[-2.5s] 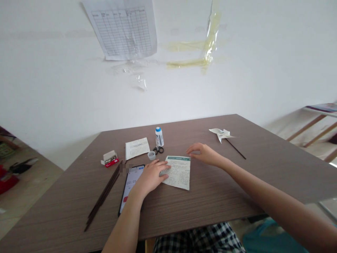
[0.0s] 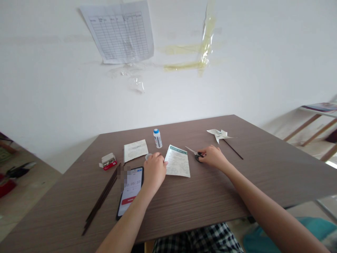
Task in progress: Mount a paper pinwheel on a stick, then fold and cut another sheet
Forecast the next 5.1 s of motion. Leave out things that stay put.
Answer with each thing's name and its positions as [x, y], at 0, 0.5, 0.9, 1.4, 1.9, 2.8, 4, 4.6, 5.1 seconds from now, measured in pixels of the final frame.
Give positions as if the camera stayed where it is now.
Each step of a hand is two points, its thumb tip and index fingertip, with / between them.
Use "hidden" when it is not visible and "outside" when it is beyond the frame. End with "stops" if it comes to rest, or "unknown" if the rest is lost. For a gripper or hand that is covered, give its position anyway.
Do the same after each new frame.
square printed paper with a teal stripe: [177, 162] [181, 162] [183, 165] [183, 159] [182, 153] [163, 143] stops
black-handled scissors: [196, 153] [196, 153] [199, 149] [197, 147] [200, 149] [183, 170] [182, 172] stops
left hand: [163, 163]/[166, 164] [166, 164]/[169, 166] [167, 164]/[170, 166] [166, 162]/[165, 155] [178, 161]/[174, 164] [166, 153]/[159, 158] stops
right hand: [199, 158]/[196, 154] [190, 154]/[190, 149] [193, 155]/[193, 147] [194, 154]/[194, 148] [193, 151]/[194, 145] [177, 172]/[179, 179] [175, 179]/[177, 182] stops

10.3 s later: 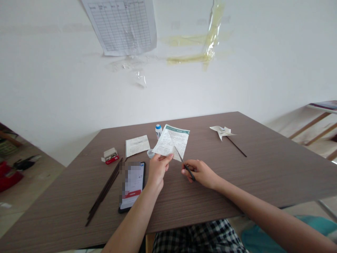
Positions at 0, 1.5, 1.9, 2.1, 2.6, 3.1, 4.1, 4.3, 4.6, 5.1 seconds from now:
square printed paper with a teal stripe: [172, 143] [180, 154] [183, 148] [184, 143] [183, 144] [178, 143] [164, 138] [167, 139] stops
black-handled scissors: [184, 165] [200, 149] [203, 147] [205, 145] [201, 149] [200, 150] [183, 169] stops
left hand: [177, 153]/[170, 156] [172, 152]/[170, 155] [171, 148]/[167, 153] [178, 153]/[172, 156] [183, 156]/[178, 160] [177, 157]/[175, 159] [169, 149]/[164, 154] [171, 151]/[167, 154] stops
right hand: [177, 173]/[184, 174] [190, 157]/[196, 153] [191, 153]/[198, 149] [192, 150]/[200, 148] [189, 154]/[192, 149] [189, 152]/[192, 152] [178, 177]/[181, 175] stops

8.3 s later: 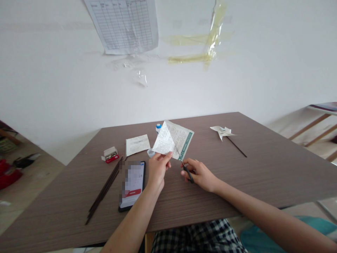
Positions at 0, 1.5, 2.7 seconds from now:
square printed paper with a teal stripe: [173, 140] [173, 140] [166, 148]
black-handled scissors: [184, 166] [184, 163] [200, 148]
right hand: [177, 172]/[180, 170] [178, 170]/[181, 170] [194, 152]/[193, 150]

